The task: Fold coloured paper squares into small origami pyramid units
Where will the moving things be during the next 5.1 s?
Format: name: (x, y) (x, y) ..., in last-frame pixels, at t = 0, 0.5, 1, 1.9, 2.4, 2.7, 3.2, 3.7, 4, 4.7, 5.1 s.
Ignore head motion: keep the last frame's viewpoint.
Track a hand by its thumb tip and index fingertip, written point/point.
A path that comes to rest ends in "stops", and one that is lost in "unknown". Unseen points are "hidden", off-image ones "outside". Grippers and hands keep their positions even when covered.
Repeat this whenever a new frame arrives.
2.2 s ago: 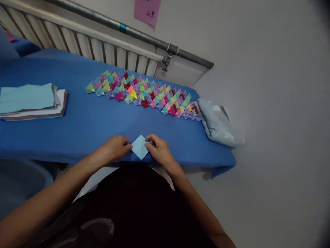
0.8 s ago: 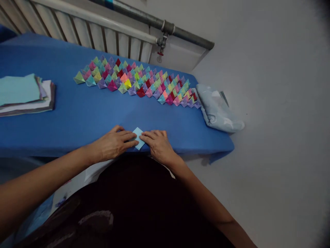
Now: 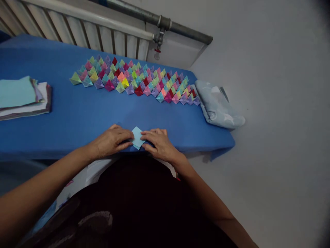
left hand: (132, 143)/(134, 141) (132, 140)/(135, 140) (128, 137)/(129, 139) (127, 134)/(126, 138) (125, 133)/(127, 133) (127, 137)/(139, 136) (129, 137)/(134, 136) (137, 135)/(141, 132) (135, 130)/(131, 129) (136, 133)/(132, 131) (133, 136)/(130, 134)
right hand: (143, 144)/(139, 141) (144, 142)/(140, 138) (144, 137)/(144, 138) (144, 133)/(147, 137) (144, 132)/(147, 136) (145, 133)/(147, 134) (147, 133)/(148, 134) (153, 133)/(153, 131) (157, 130)/(157, 129) (149, 137)/(149, 132) (150, 141)/(144, 136)

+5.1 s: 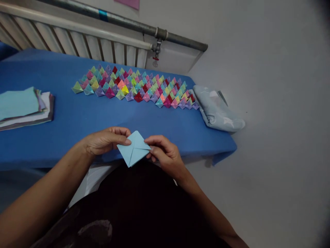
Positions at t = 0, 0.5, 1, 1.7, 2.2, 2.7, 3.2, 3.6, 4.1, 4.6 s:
light blue origami paper: (134, 149) (131, 153) (130, 155) (132, 156) (134, 160) (136, 142) stops
left hand: (132, 143)/(130, 140) (131, 148)/(128, 144) (130, 149)/(131, 146) (133, 151)/(131, 147) (136, 155)/(135, 151) (137, 138)/(134, 134) (131, 141)/(133, 134) (127, 140)/(132, 136) (129, 148)/(130, 147) (130, 146)/(129, 145)
right hand: (150, 148)/(144, 142) (148, 155)/(140, 157) (145, 163)/(140, 157) (147, 159)/(139, 160) (143, 153)/(135, 140) (144, 135)/(146, 129) (144, 139)/(136, 137) (143, 140)/(135, 140) (139, 150)/(134, 144) (138, 153)/(134, 144)

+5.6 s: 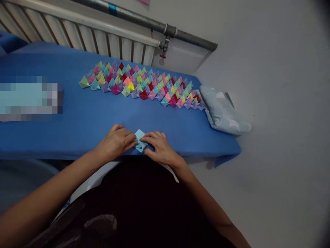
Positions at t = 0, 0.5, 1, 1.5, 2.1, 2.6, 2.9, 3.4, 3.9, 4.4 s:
left hand: (137, 141)/(134, 141) (135, 142)/(134, 143) (134, 139)/(132, 143) (134, 143)/(134, 146) (140, 139)/(138, 142) (139, 137)/(137, 141) (138, 137)/(137, 142) (141, 139)/(138, 142) (141, 135)/(138, 138) (139, 132)/(136, 136)
right hand: (145, 148)/(139, 141) (146, 145)/(141, 144) (147, 144)/(143, 145) (148, 143)/(144, 143) (149, 141)/(145, 141) (150, 140)/(145, 142) (151, 141)/(146, 143) (150, 138)/(148, 141) (150, 136)/(150, 140) (151, 135)/(151, 140)

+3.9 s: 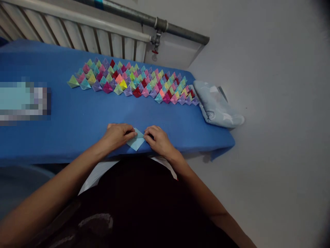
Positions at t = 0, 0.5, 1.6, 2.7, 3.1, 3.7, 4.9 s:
light blue origami paper: (136, 139) (136, 139) (137, 140) (138, 138) (135, 139) (136, 139) (145, 127)
left hand: (135, 133)/(133, 136) (134, 130)/(131, 134) (137, 134)/(137, 135) (137, 142)/(140, 135) (133, 133)/(136, 131) (132, 135)/(131, 133) (142, 134)/(137, 136)
right hand: (145, 134)/(144, 138) (145, 133)/(146, 138) (147, 134)/(147, 137) (139, 146)/(138, 135) (140, 146)/(138, 137) (151, 138)/(148, 131) (145, 129)/(144, 132)

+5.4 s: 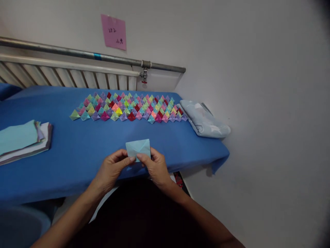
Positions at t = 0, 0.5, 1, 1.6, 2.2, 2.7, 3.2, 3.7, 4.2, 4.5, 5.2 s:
light blue origami paper: (138, 149) (139, 152) (136, 155) (137, 162) (138, 159) (139, 159) (139, 159) (139, 158) (138, 158) (138, 158) (141, 156)
left hand: (135, 157)/(132, 159) (137, 160)/(135, 161) (131, 151)/(133, 154) (129, 164)/(133, 162) (133, 157)/(129, 159) (135, 155)/(129, 157) (134, 154)/(131, 155) (138, 169)/(142, 163) (137, 169)/(142, 163) (136, 172)/(141, 163) (137, 177)/(142, 158)
right hand: (138, 153)/(141, 158) (139, 153)/(142, 158) (140, 154)/(136, 153) (143, 167)/(141, 165) (144, 161)/(145, 165) (145, 161)/(146, 167) (145, 161)/(145, 166) (145, 162)/(146, 166) (144, 171)/(141, 162) (143, 175)/(139, 163) (147, 173)/(140, 162)

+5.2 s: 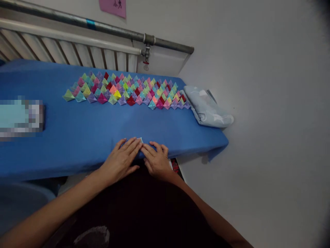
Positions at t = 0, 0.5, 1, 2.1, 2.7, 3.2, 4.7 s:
light blue origami paper: (140, 141) (141, 145) (140, 151) (136, 156) (136, 152) (136, 154) (139, 138)
left hand: (135, 160)/(140, 143) (135, 157)/(141, 142) (136, 157)/(139, 148) (137, 157)/(140, 149) (140, 159)/(138, 148) (139, 162)/(138, 149) (134, 141)/(135, 130)
right hand: (145, 158)/(138, 147) (149, 160)/(140, 149) (146, 155)/(141, 152) (142, 145)/(143, 139) (138, 154)/(139, 139) (140, 156)/(139, 147) (141, 141)/(138, 135)

